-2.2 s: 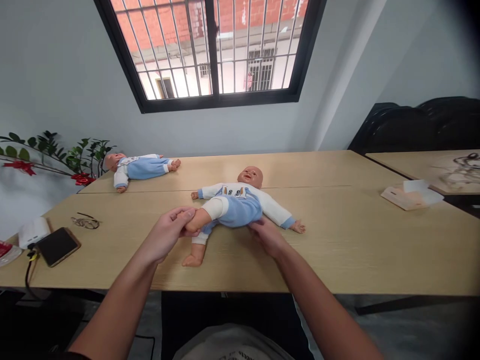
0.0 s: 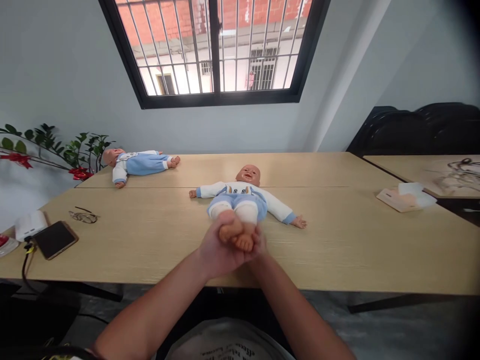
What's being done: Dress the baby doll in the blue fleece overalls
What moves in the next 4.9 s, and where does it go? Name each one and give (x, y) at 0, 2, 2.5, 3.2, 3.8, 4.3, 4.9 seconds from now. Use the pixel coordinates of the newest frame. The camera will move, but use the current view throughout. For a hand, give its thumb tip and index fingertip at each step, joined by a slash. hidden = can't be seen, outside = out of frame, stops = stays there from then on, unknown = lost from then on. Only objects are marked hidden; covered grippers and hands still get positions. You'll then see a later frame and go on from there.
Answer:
baby doll in white top: (241, 198) (248, 185) (250, 191) (248, 198) (247, 197) (248, 200) (246, 194)
blue fleece overalls: (240, 203) (250, 185) (253, 198) (250, 210) (251, 211) (250, 213) (248, 206)
left hand: (235, 215)/(258, 224) (260, 188)/(247, 207) (271, 224)/(261, 238) (255, 253)/(247, 265) (245, 252)/(232, 271) (229, 191)/(229, 191) (225, 190)/(226, 190)

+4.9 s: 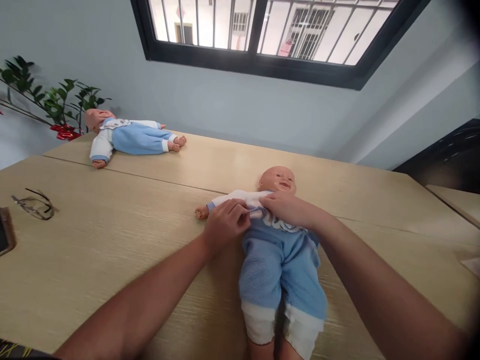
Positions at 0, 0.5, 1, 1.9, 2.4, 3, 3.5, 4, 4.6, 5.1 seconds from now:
baby doll in white top: (279, 232) (275, 227) (275, 226) (276, 233) (275, 233) (276, 229) (272, 228) (271, 232) (271, 237) (268, 233)
left hand: (245, 213)/(247, 215) (242, 212)/(249, 205) (239, 212)/(242, 211) (238, 220)/(238, 220) (236, 206)/(233, 206) (247, 215)/(243, 205) (239, 214)/(235, 206) (243, 212)/(240, 209) (243, 220)/(236, 215) (233, 228)/(225, 227)
right hand: (260, 198)/(267, 214) (241, 192)/(242, 197) unknown

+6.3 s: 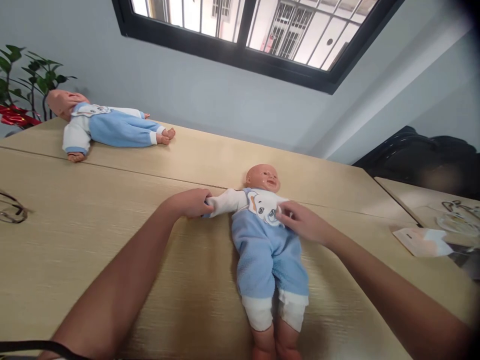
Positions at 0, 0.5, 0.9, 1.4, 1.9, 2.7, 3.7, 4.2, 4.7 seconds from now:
baby doll in white top: (263, 226) (269, 227) (271, 231) (277, 234) (280, 235) (273, 230) (276, 231) (277, 232) (286, 236)
blue fleece overalls: (269, 247) (271, 246) (273, 249) (277, 256) (279, 255) (284, 253) (283, 254) (276, 254) (282, 256)
left hand: (212, 211)/(210, 209) (280, 296)/(268, 276) (284, 276)/(280, 275) (301, 211)/(302, 208) (309, 214)/(301, 209) (296, 209)/(295, 204) (294, 209)/(300, 207) (296, 216)/(295, 214) (301, 219)/(302, 215)
right hand: (276, 210)/(281, 217) (307, 219)/(303, 222) (310, 225)/(304, 220) (302, 225)/(307, 231) (304, 224)/(309, 229) (330, 230)/(330, 213) (329, 210)/(331, 200) (325, 213)/(330, 205) (335, 215)/(339, 207)

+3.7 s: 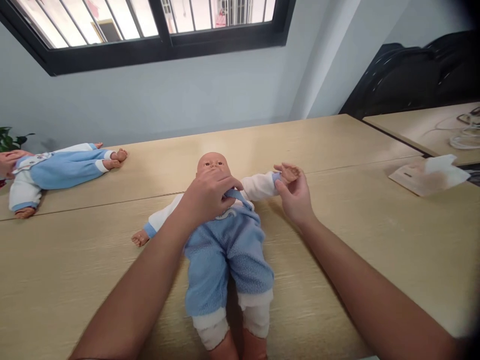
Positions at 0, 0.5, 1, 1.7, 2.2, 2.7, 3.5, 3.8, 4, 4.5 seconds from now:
left hand: (232, 194)/(240, 188) (243, 199)/(245, 197) (247, 201)/(249, 196) (231, 193)/(232, 197) (236, 194)/(236, 194) (232, 198)/(228, 201) (231, 189)/(233, 188) (236, 190)/(236, 189) (245, 202)/(237, 200) (252, 214)/(238, 207)
right hand: (278, 180)/(283, 167) (274, 186)/(279, 174) (280, 184)/(283, 174) (249, 206)/(241, 206) (231, 206)/(233, 190) (240, 202)/(249, 183) (242, 205)/(235, 196) (244, 194)/(242, 194) (247, 186)/(243, 193) (250, 179)/(254, 194)

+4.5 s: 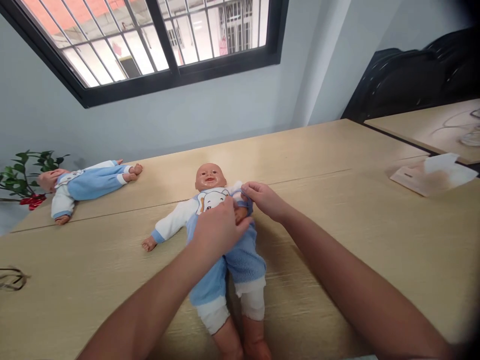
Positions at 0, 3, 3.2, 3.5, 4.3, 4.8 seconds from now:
blue fleece overalls: (225, 247) (218, 246) (217, 246) (216, 247) (217, 254) (215, 249)
left hand: (246, 216)/(234, 210) (255, 303)/(246, 284) (239, 300)/(234, 297) (232, 304)/(231, 307) (235, 330)/(229, 328) (177, 310)/(177, 304)

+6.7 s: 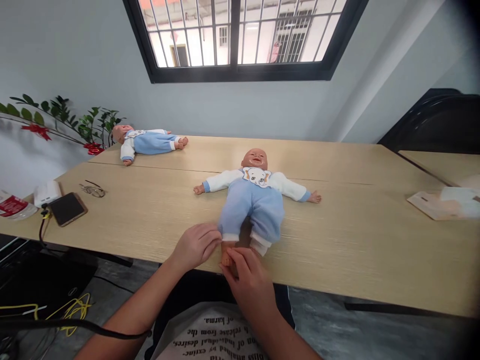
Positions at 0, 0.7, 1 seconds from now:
left hand: (217, 236)/(220, 237) (250, 277)/(259, 266) (254, 272)/(258, 267)
right hand: (228, 260)/(227, 252) (267, 245)/(266, 241) (262, 245)/(263, 243)

